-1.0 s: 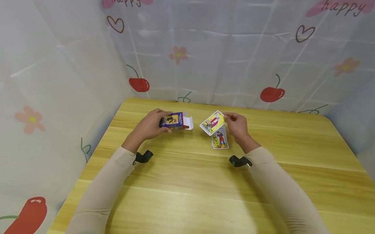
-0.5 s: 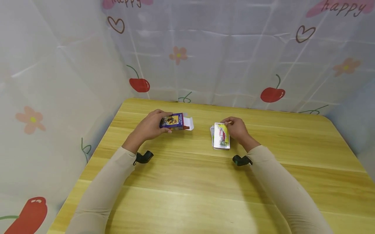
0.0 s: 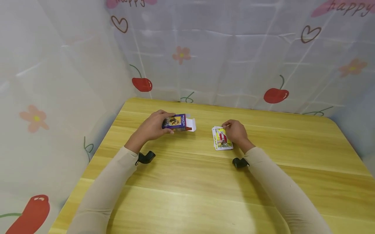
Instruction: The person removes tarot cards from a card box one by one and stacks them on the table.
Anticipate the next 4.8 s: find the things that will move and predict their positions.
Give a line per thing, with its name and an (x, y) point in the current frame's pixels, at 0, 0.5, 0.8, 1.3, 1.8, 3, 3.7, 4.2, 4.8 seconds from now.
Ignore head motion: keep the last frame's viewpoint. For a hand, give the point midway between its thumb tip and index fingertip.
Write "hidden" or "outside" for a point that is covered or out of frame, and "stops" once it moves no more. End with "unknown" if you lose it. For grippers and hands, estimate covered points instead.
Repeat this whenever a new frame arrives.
pale blue tarot card with red and orange figure: hidden hidden hidden hidden (194, 121) (223, 132) (223, 138) stops
right hand: (225, 126) (215, 121) (197, 125) (196, 127) (200, 122) (229, 120) (226, 126) (215, 121) (196, 127)

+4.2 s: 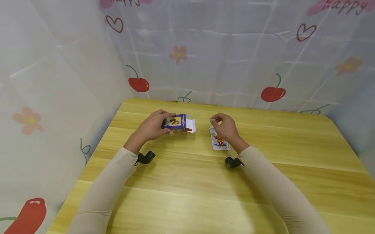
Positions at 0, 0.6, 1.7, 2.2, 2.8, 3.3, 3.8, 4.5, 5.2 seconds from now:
black tarot card with yellow window: hidden hidden (199, 120) (221, 130) (221, 138) stops
grey tarot card with orange figure: hidden hidden hidden hidden hidden hidden hidden (188, 122) (211, 118)
right hand: (212, 120) (194, 127) (212, 118) (228, 120) (224, 128) (213, 122) (191, 127) (194, 125) (224, 115)

